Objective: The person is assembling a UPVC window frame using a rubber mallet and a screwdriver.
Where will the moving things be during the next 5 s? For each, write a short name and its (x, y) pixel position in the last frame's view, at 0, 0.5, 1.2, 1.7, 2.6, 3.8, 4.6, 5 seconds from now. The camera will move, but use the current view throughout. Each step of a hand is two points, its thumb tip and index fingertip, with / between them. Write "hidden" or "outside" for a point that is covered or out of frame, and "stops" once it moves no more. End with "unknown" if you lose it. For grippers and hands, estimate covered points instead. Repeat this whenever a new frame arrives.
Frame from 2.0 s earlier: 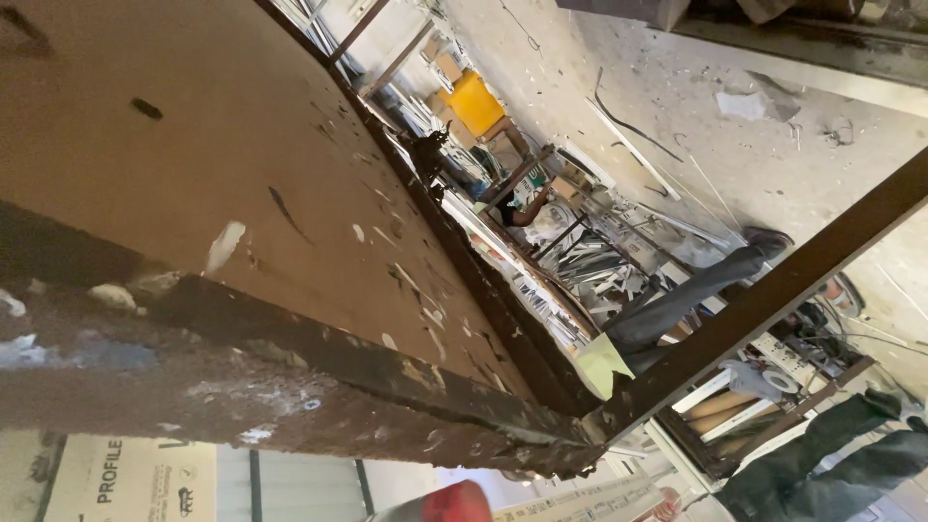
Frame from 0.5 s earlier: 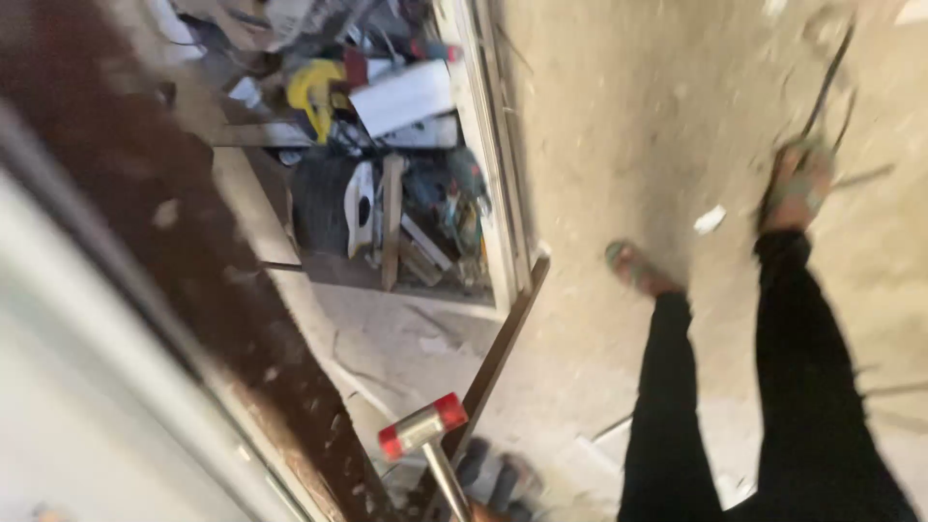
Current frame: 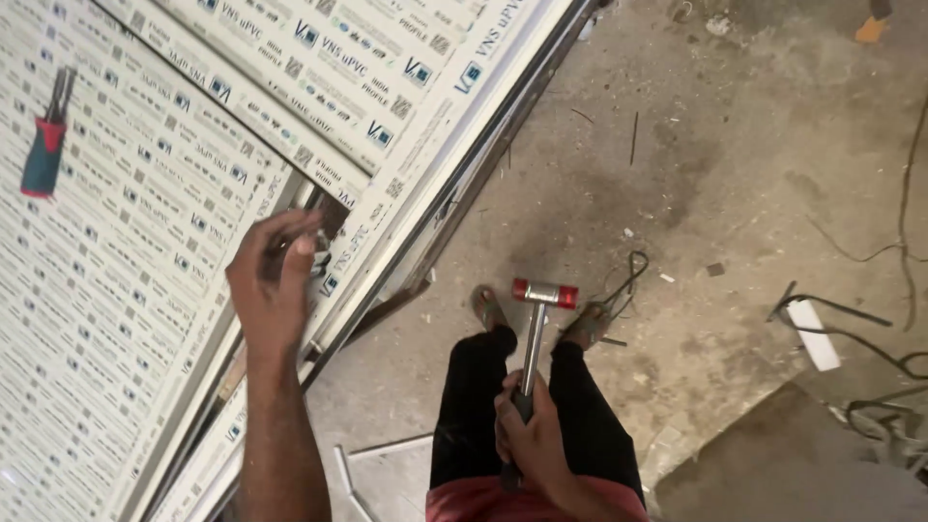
red-tipped mallet with steel shaft and black grip: (529, 365) (524, 254) outside outside outside stops
blue sliding bolt latch with steel knob: (297, 268) (320, 295) (317, 282) (274, 257) (258, 278) (264, 283) (257, 266) (255, 266)
left hand: (297, 233)/(289, 220) (352, 215)/(379, 226) (336, 212)/(366, 210) (278, 250)/(296, 235) (297, 256)/(280, 258) (318, 273)/(297, 286) (308, 297)/(293, 271) (300, 295)/(296, 264)
right hand: (497, 400)/(503, 388) (453, 288)/(464, 273) outside outside (322, 235)/(294, 210) (307, 216)/(287, 211) (304, 206)/(286, 200) (306, 208)/(284, 202)

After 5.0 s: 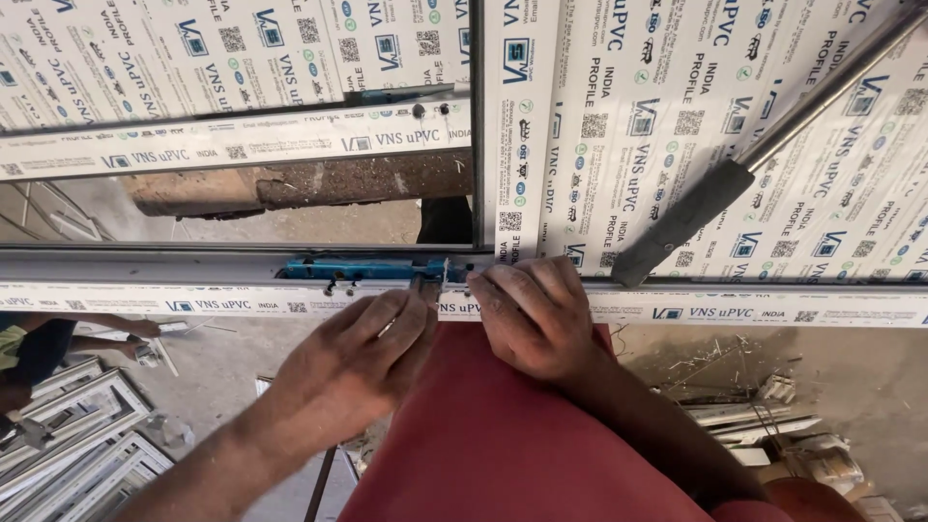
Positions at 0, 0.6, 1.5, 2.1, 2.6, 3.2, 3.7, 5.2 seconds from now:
blue sliding bolt latch with steel knob: (374, 270) (357, 257) (373, 267) (376, 270) (364, 267) (386, 282) (380, 275) (381, 275)
left hand: (402, 336)/(422, 313) (291, 285)/(290, 265) (418, 306)/(422, 280) (436, 318)/(450, 290) (443, 330)/(453, 298) (444, 337)/(448, 303) (442, 335)/(451, 306) (453, 345)/(459, 317)
right hand: (479, 290)/(470, 276) (408, 316)/(401, 299) (415, 306)/(398, 283) (404, 296)/(403, 260) (386, 301)/(383, 268) (410, 336)/(398, 307) (398, 304)/(395, 284) (418, 283)/(415, 268)

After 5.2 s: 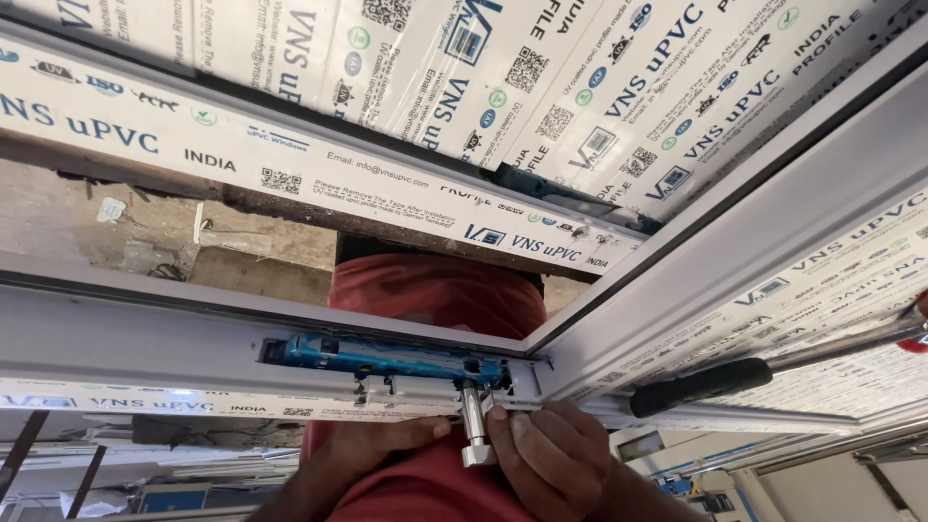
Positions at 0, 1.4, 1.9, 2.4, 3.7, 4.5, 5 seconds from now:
blue sliding bolt latch with steel knob: (397, 361) (378, 364) (378, 364) (378, 364) (393, 329) (396, 354) (396, 348)

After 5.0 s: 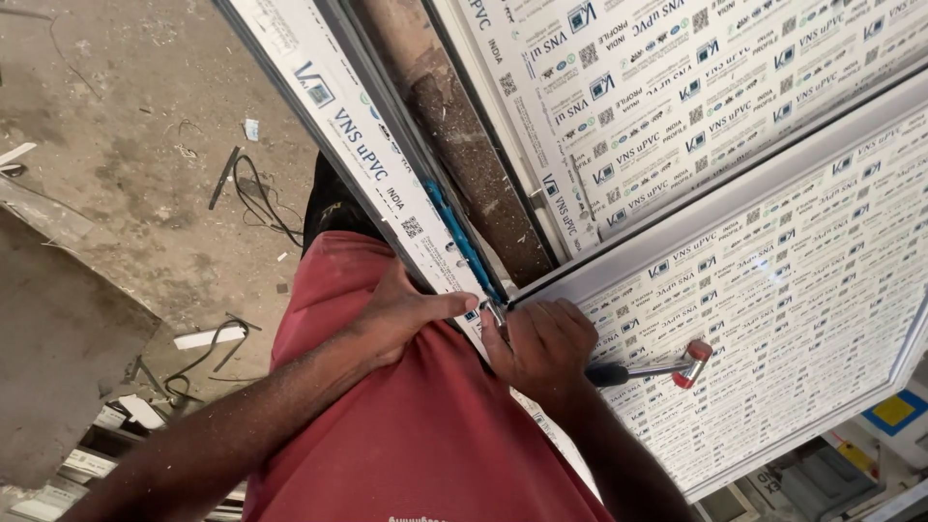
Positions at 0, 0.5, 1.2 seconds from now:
left hand: (467, 298)/(450, 254) (463, 306)/(457, 262) (454, 306)/(454, 289)
right hand: (485, 308)/(511, 332) (483, 308)/(512, 324) (489, 332)/(513, 306)

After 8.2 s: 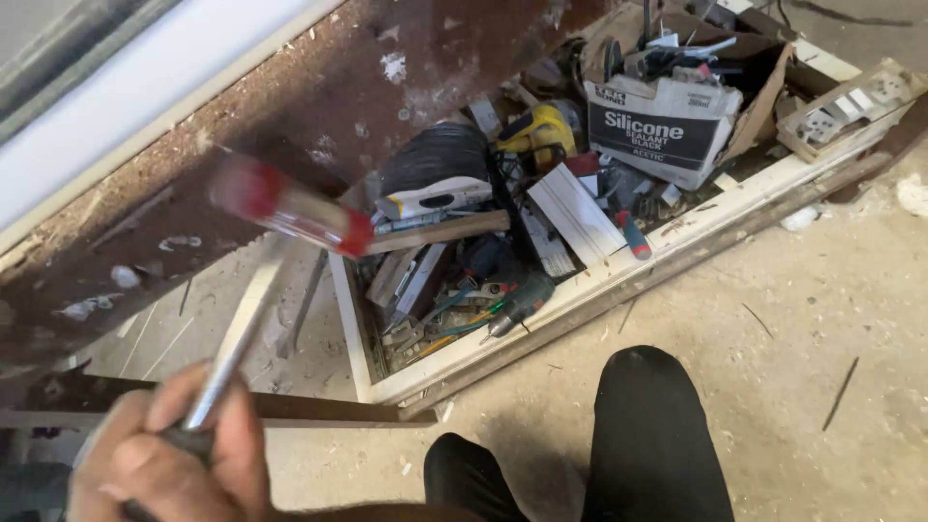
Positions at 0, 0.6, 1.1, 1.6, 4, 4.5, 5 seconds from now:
red-tipped mallet with steel shaft and black grip: hidden hidden (164, 342) (178, 327) (392, 403) (424, 440) (593, 250)
left hand: (219, 416)/(197, 424) (177, 375)/(145, 370) (204, 424)/(182, 410) (183, 379)/(179, 409) unknown

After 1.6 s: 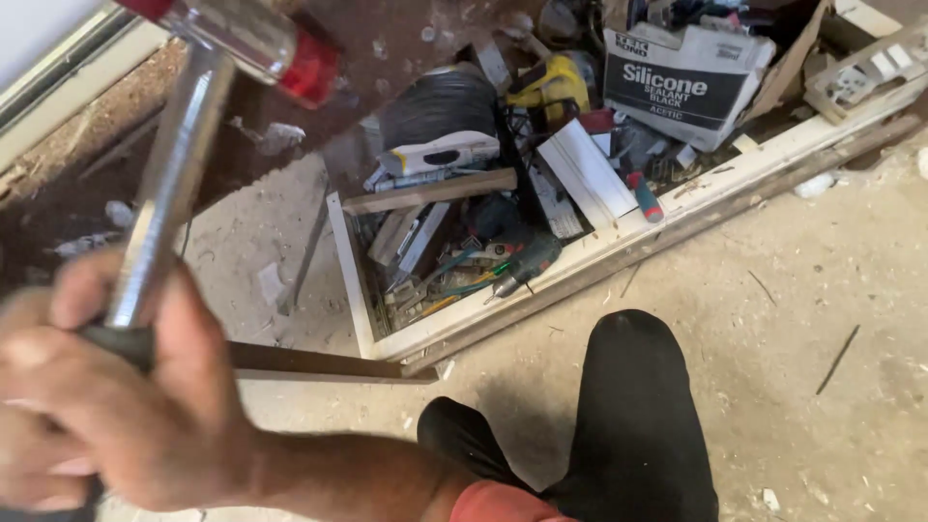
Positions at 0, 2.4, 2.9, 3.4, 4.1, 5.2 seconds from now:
red-tipped mallet with steel shaft and black grip: (145, 268) (383, 359) (415, 396) (592, 209) (616, 205) (690, 223)
right hand: (220, 334)/(254, 315) (390, 391)/(388, 377) (416, 428)/(414, 418) (567, 211)/(572, 204) (595, 207)/(599, 196) (665, 218)/(670, 216)

